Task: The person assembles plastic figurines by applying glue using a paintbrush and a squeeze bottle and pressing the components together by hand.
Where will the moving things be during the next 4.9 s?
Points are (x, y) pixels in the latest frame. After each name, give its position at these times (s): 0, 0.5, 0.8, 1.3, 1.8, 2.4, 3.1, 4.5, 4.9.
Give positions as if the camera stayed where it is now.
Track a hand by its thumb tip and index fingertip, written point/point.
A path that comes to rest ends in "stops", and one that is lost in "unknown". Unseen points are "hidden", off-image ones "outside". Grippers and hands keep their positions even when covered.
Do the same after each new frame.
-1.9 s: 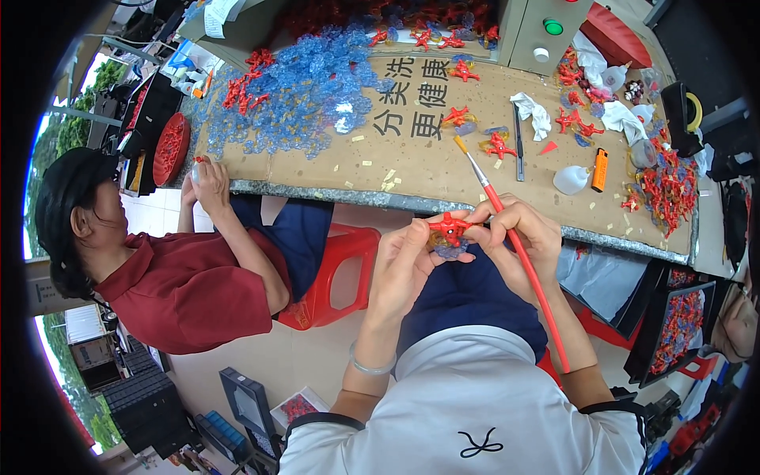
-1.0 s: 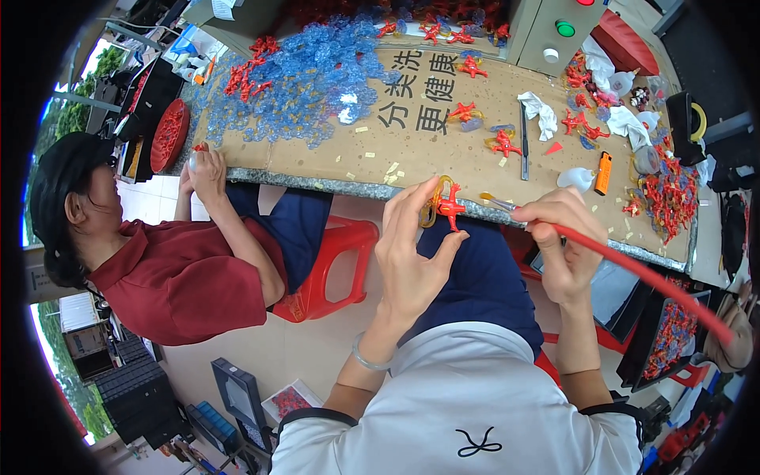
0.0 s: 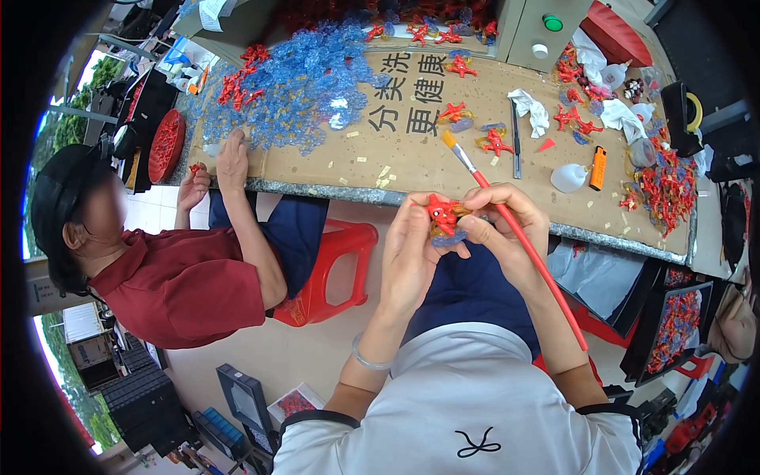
red-handled paintbrush: (522, 237) (517, 234) (582, 202) (592, 234) (596, 265) (584, 263) (594, 243) (543, 250) (560, 235)
red figurine on blue base: (445, 220) (434, 221) (442, 216) (452, 203) (450, 226) (448, 231) (442, 220) (460, 246) (469, 258)
left hand: (411, 206)/(444, 199) (448, 227)/(418, 179) (448, 221)/(445, 176) (440, 208)/(452, 179) (440, 229)/(448, 201) (450, 246)/(450, 219) (443, 237)/(429, 187) (451, 253)/(442, 194) (458, 269)/(459, 205)
right hand: (465, 223)/(467, 203) (471, 217)/(458, 204) (559, 204)/(517, 201) (524, 241)/(520, 215) (529, 286)/(515, 251) (513, 277)/(507, 255) (490, 255)/(500, 240) (477, 225)/(501, 226) (475, 233)/(517, 224)

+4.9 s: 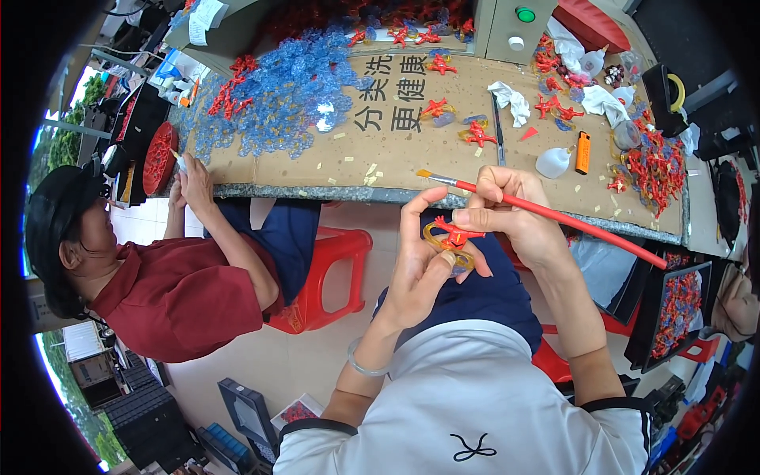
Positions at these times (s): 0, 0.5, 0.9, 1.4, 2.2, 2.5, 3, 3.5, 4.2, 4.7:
red-handled paintbrush: (544, 211) (560, 234) (640, 358) (664, 340) (646, 293) (589, 238) (501, 238) (519, 208) (574, 180) (538, 249)
red figurine on blue base: (455, 242) (460, 241) (649, 285) hidden hidden hidden hidden hidden hidden hidden
red figurine on blue base: (438, 112) (438, 112) (438, 112) (438, 112) (424, 113) (434, 176) (403, 202) (412, 199) (426, 200) (423, 194)
left hand: (445, 255)/(441, 192) (460, 247)/(446, 192) (525, 250)/(527, 201) (474, 166)/(479, 140) (428, 135)/(431, 103) (435, 199)/(421, 175) (411, 221)/(392, 189) (426, 221)/(397, 187) (410, 209)/(417, 178) (421, 210)/(415, 176)
right hand: (459, 217)/(500, 204) (464, 220)/(503, 216) (660, 293)/(657, 301) (693, 309)/(686, 310) (645, 248)/(637, 256) (565, 210)/(553, 214) (440, 235)/(437, 205) (445, 205)/(445, 201) (506, 166)/(497, 165) (458, 220)/(457, 209)

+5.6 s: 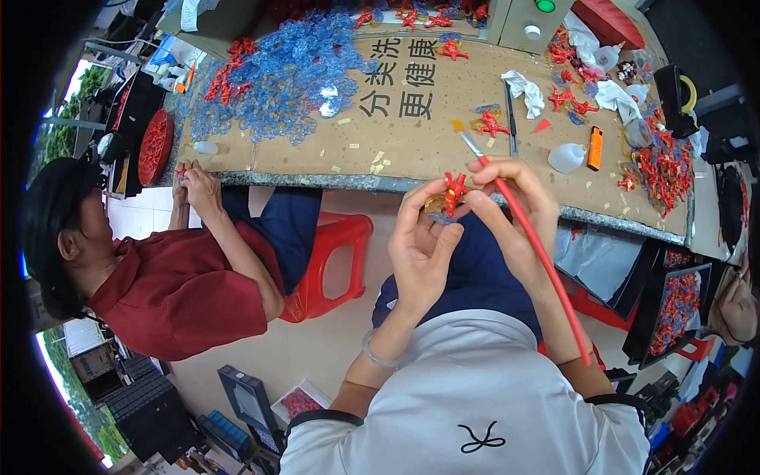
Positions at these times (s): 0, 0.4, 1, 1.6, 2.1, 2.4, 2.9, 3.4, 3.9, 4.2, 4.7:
red-handled paintbrush: (534, 240) (543, 197) (541, 202) (548, 185) (586, 189) (590, 193) (601, 188) (614, 190) (599, 148) (604, 189) (564, 235)
red figurine on blue base: (449, 198) (457, 214) (458, 214) (446, 209) (444, 205) (446, 203) (450, 206) (453, 209) (444, 203) (441, 199) (447, 200)
left hand: (458, 219)/(440, 178) (438, 218)/(440, 184) (438, 219)/(439, 187) (448, 236)/(445, 181) (461, 235)/(440, 184) (466, 232)/(445, 184) (471, 234)/(448, 187) (450, 226)/(451, 196) (454, 228)/(442, 193) (449, 220)/(442, 189) (441, 214)/(441, 180)
right hand: (475, 191)/(481, 180) (468, 187)/(483, 187) (474, 192)/(490, 191) (514, 165)/(498, 142) (510, 196)/(500, 199) (501, 204)/(498, 204) (505, 206)/(506, 202) (509, 168)/(512, 172) (517, 171)/(513, 179) (514, 182)/(511, 180) (481, 220)/(480, 209)

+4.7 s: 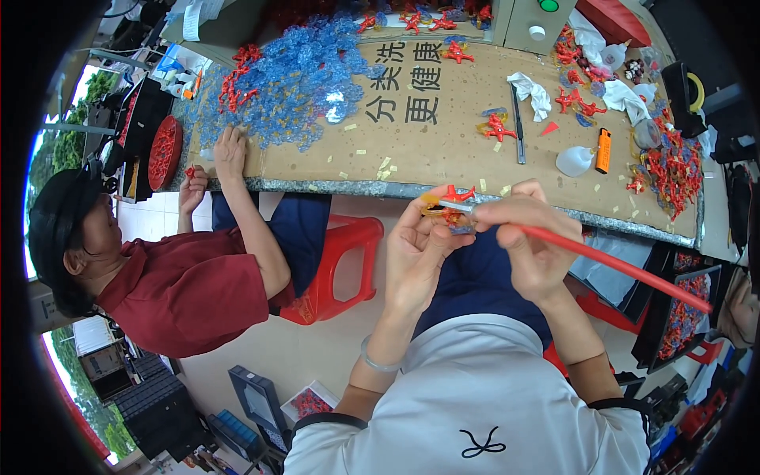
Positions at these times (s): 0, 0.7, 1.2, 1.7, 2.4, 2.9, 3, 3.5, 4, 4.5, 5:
red-handled paintbrush: (568, 245) (546, 211) (530, 208) (584, 255) (607, 256) (588, 269) (583, 274) (665, 371) (679, 351) (680, 307) (568, 254)
red figurine on blue base: (452, 208) (461, 223) (455, 224) (441, 218) (461, 220) (495, 235) (515, 251) hidden hidden hidden hidden
red figurine on blue base: (495, 125) (495, 125) (495, 125) (495, 125) (495, 125) (495, 125) (495, 125) (495, 125) (495, 125) (476, 118) (502, 199)
left hand: (445, 223)/(446, 187) (452, 242)/(439, 193) (459, 250)/(430, 198) (463, 241)/(418, 195) (473, 251)/(432, 196) (491, 269)/(462, 203) (512, 281)/(480, 212) (509, 167)/(504, 135) (494, 104)/(502, 80) (489, 132)/(478, 102) (500, 213)/(495, 182)
right hand: (484, 230)/(484, 218) (477, 202)/(486, 197) (473, 203)/(477, 197) (499, 253)/(495, 241) (540, 247)/(537, 237) (533, 231)/(546, 221) (534, 252)/(562, 244) (701, 342)/(701, 349) (709, 315)/(704, 302) (687, 272)/(677, 271) (528, 212)/(540, 208)

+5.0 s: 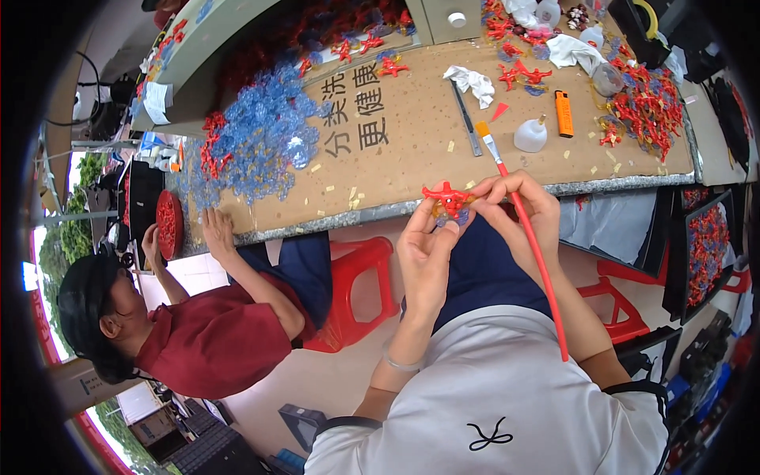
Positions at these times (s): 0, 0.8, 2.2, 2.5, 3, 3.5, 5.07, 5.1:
red-handled paintbrush: (532, 237) (561, 254) (529, 210) (522, 210) (536, 203) (533, 208) (487, 172) (470, 174)
red figurine on blue base: (450, 203) (428, 211) (447, 228) (441, 240) (449, 240) (447, 235) hidden hidden
left hand: (453, 216)/(445, 186) (438, 232)/(421, 202) (434, 244)/(440, 211) (426, 240)/(449, 221) (458, 247)/(462, 229) (454, 247)/(458, 230) (302, 40)/(274, 44) (303, 35)/(276, 40)
right hand: (480, 208)/(491, 201) (474, 220)/(467, 208) (472, 193)/(464, 185) (449, 227)/(473, 208) (455, 219)/(477, 203) (456, 190)/(446, 183) (475, 235)/(478, 243) (472, 234)/(477, 241)

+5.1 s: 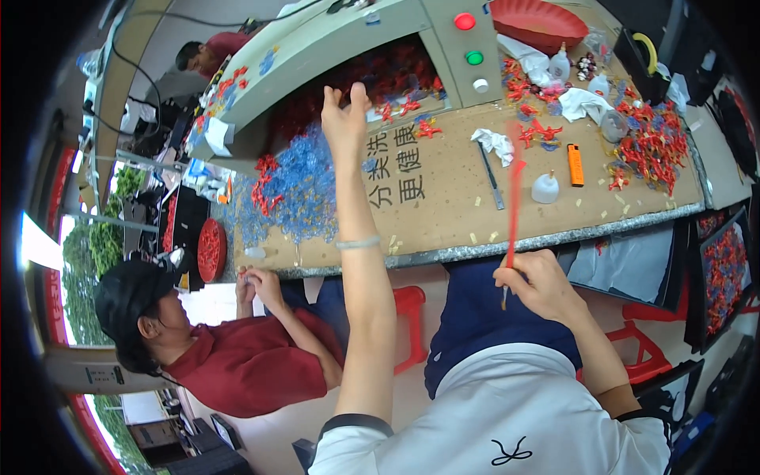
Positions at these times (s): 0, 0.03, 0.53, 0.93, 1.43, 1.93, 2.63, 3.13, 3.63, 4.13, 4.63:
red-handled paintbrush: (513, 220) (499, 222) (453, 164) (460, 176) (460, 176) (460, 176) (460, 176) (460, 176) (460, 176) (485, 163) (527, 204)
handful of red and blue figurines: hidden hidden hidden hidden hidden hidden (627, 289) (389, 212) (375, 225) stops
red figurine on blue base: hidden hidden hidden hidden hidden hidden hidden hidden (408, 193) (419, 185) (433, 234)
left hand: (361, 97)/(336, 96) (362, 92)/(337, 92) (407, 234)/(399, 214) (421, 241)/(413, 219) (438, 262)/(431, 238) (473, 257)/(471, 233) (468, 260)/(466, 241) (408, 246)/(397, 230) (417, 228)/(398, 212) (431, 187)/(417, 177) (447, 257)/(416, 220)
right hand: (500, 273)/(504, 281) (498, 272)/(503, 280) (461, 201)/(471, 198) (612, 253)/(617, 248) (563, 203)/(589, 185) (590, 204)/(592, 201) (629, 279)/(625, 276) (424, 199)/(425, 183) (472, 184)/(482, 162) (499, 206)/(499, 192) (493, 209)/(497, 198)

